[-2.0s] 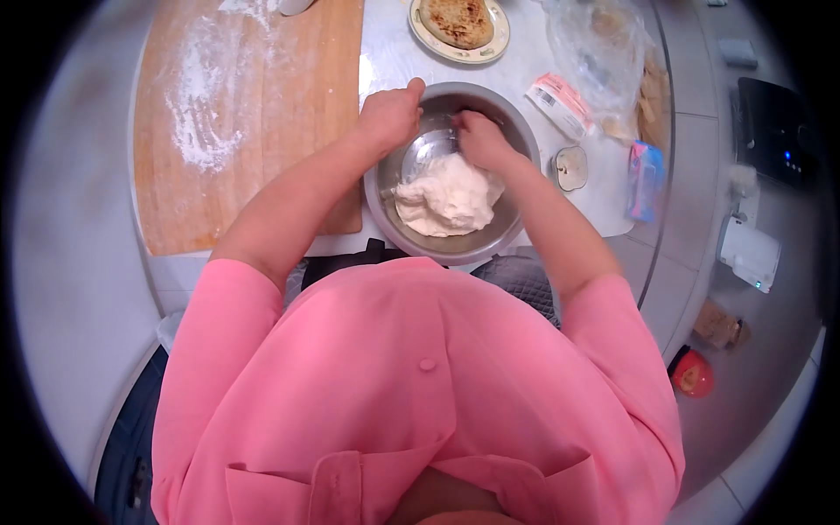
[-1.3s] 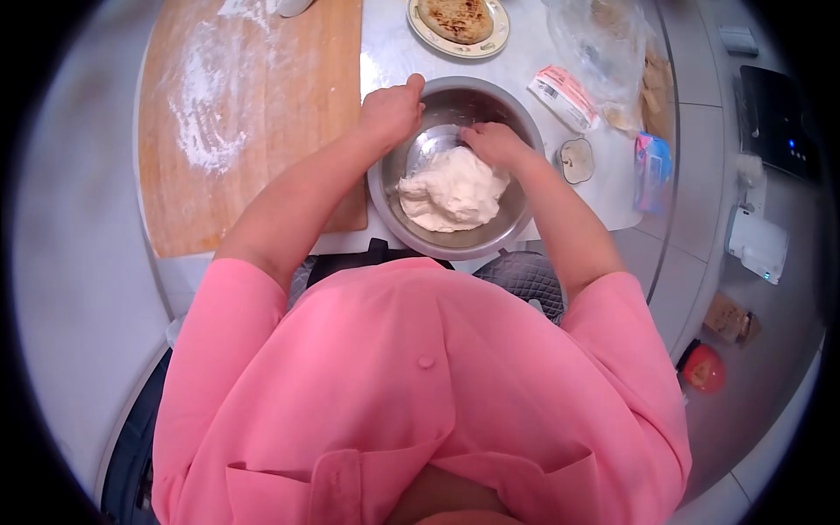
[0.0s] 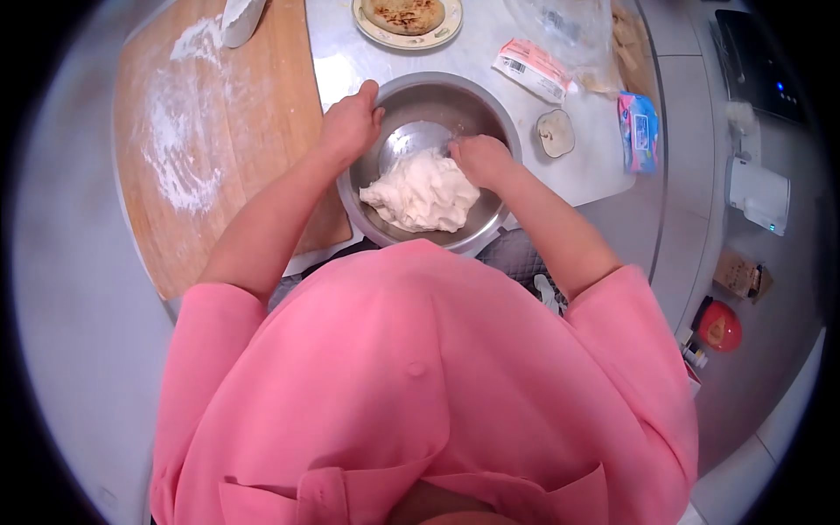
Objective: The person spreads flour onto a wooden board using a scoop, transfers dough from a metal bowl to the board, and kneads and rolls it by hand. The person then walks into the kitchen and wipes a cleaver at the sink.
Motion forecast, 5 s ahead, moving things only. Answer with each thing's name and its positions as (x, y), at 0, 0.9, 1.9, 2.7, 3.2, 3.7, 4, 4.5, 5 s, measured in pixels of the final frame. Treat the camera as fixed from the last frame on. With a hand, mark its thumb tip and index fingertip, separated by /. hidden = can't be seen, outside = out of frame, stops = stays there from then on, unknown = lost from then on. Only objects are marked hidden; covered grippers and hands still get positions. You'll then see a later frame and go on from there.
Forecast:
lump of white dough: (423, 193) (405, 197) (409, 185) (403, 179) (403, 176) (405, 175) (397, 170) (404, 168) (404, 166)
right hand: (461, 155)/(464, 157) (420, 160)/(434, 166) (447, 181)/(441, 179) (431, 185)/(424, 184) (465, 171)/(461, 169) (438, 200)/(432, 198) (419, 187)/(411, 184) (467, 190)/(458, 183) (431, 211)/(433, 205)

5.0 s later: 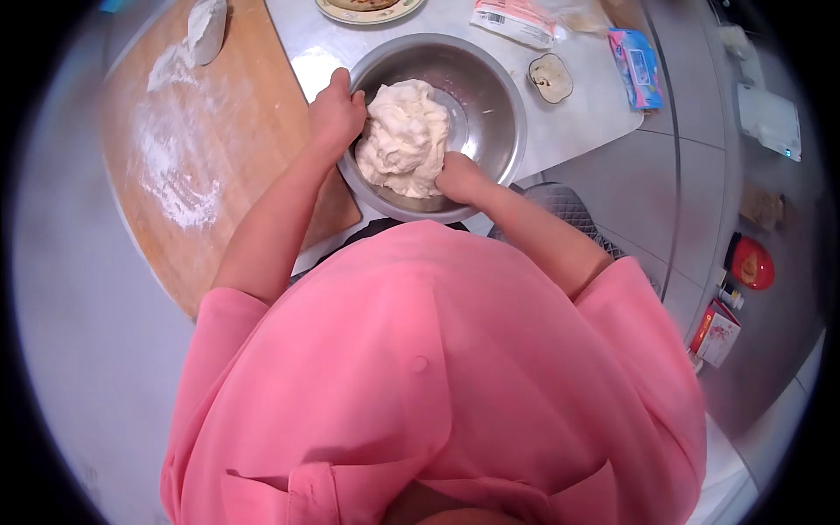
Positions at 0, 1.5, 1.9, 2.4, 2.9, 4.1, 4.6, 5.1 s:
lump of white dough: (402, 138) (406, 139) (406, 138) (401, 135) (401, 136) (422, 114) stops
right hand: (436, 177)/(438, 171) (457, 174)/(459, 165) (449, 178)/(445, 170) (421, 158)/(408, 147) (452, 201)/(435, 199) (476, 169)/(443, 158) (400, 188)/(382, 167) (454, 195)/(434, 164)

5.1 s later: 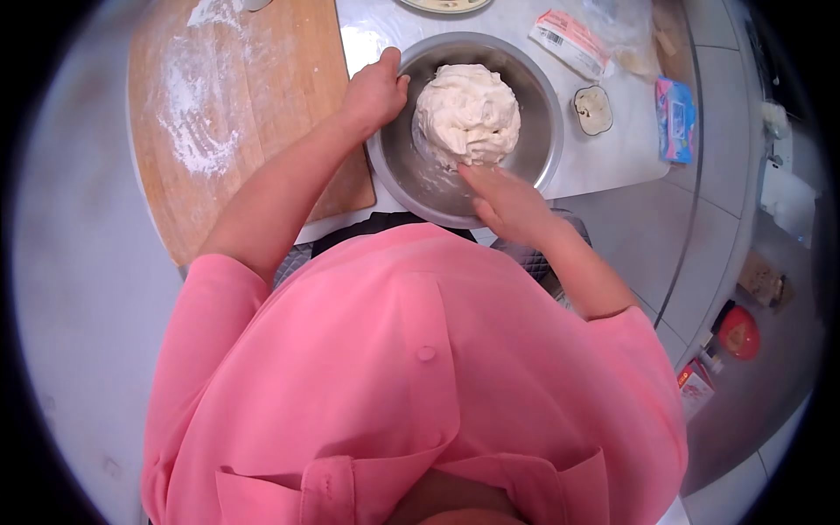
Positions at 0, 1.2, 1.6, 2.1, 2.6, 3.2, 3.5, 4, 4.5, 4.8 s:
lump of white dough: (467, 115) (462, 106) (463, 108) (459, 112) (454, 112) (450, 138) (479, 134) (553, 162) (614, 87) (256, 58)
large metal bowl: (465, 129) (467, 130) (466, 131) (465, 130) (466, 130) (462, 127) (474, 137) (477, 117) (478, 133) (478, 133)
left hand: (406, 78)/(391, 67) (406, 78)/(391, 68) (405, 77)/(391, 69) (406, 78)/(392, 70) (410, 78)/(393, 67) (415, 74)/(399, 59) (426, 88)/(411, 73) (415, 75)/(400, 64) (405, 69)/(383, 54) (268, 155)/(258, 147)
right hand: (478, 202)/(465, 166) (446, 150)/(443, 131) (491, 153)/(478, 153) (519, 116)/(486, 110) (503, 113)/(470, 95) (490, 159)/(463, 127) (528, 151)/(502, 124) (627, 195)/(596, 134) (717, 151)/(699, 80) outside

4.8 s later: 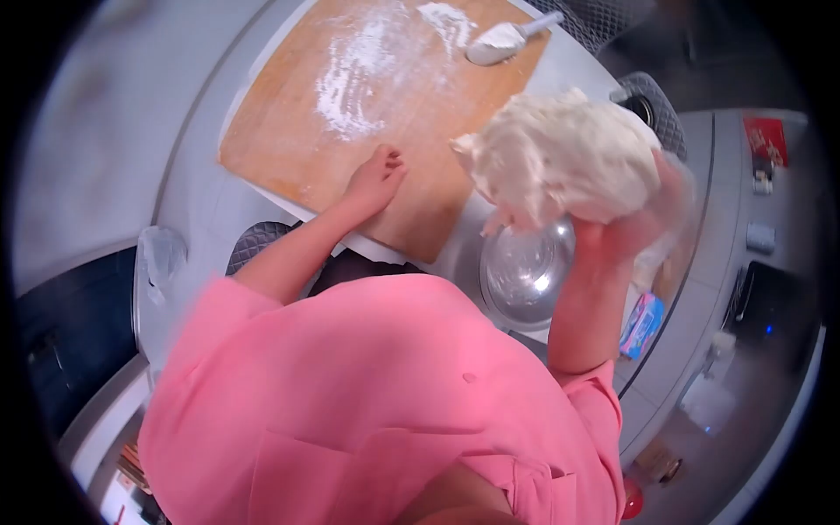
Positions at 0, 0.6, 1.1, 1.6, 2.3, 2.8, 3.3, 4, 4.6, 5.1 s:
lump of white dough: (562, 157) (365, 74) (372, 56) (385, 67) (385, 57) stops
left hand: (406, 168)/(397, 154) (316, 129)/(309, 119) (359, 105)/(363, 69) (374, 66)/(376, 48) (444, 180)/(448, 164) (506, 217)/(506, 197) (504, 221)/(502, 190) stops
right hand: (658, 149)/(624, 118) (391, 10)/(366, 29) (408, 25)/(393, 42) (509, 137)/(500, 130) (544, 263)/(546, 256) (510, 255)/(510, 252) (502, 268)/(502, 265) (543, 256)/(540, 253) (530, 279)/(527, 278) (545, 236)/(542, 233)

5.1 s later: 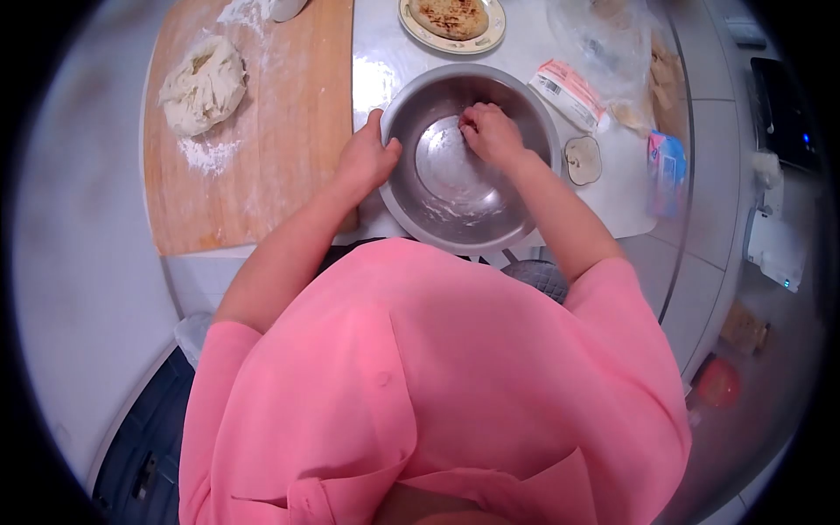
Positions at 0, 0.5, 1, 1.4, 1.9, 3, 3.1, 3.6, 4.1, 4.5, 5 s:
right hand: (468, 128)/(465, 125) (454, 124)/(452, 121) (436, 151)/(432, 149) (459, 203)/(460, 206) (485, 195)/(490, 197) (432, 214)/(431, 212) (422, 201)/(421, 199) (435, 213)/(432, 220) (434, 191)/(431, 188) (442, 198)/(437, 200) (442, 211)/(435, 216)

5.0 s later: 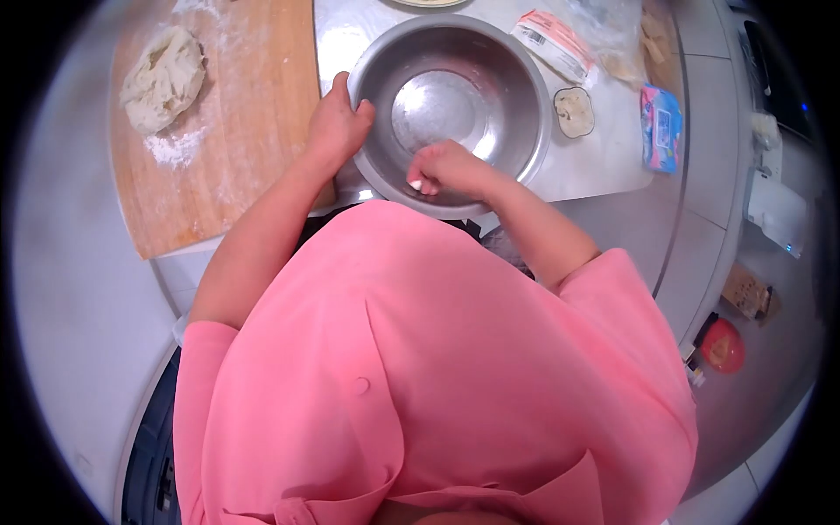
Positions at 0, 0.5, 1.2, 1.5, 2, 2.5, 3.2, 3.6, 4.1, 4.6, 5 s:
left hand: (365, 98)/(345, 73) (365, 99)/(343, 74) (358, 88)/(333, 70) (327, 152)/(315, 133) (200, 173)/(207, 167) (144, 115)/(136, 88) (115, 140)/(112, 120) (114, 191)/(119, 179) (101, 209)/(107, 197) (64, 231)/(72, 217) (93, 212)/(102, 211)
right hand: (424, 173)/(418, 180) (468, 90)/(463, 81) (415, 97)/(395, 87) (361, 140)/(327, 133) (258, 154)/(239, 146) (187, 159)/(188, 151) (203, 158)/(199, 153) (184, 140)/(180, 138) (126, 154)/(126, 171) (72, 232)/(73, 224) (100, 229)/(99, 211)

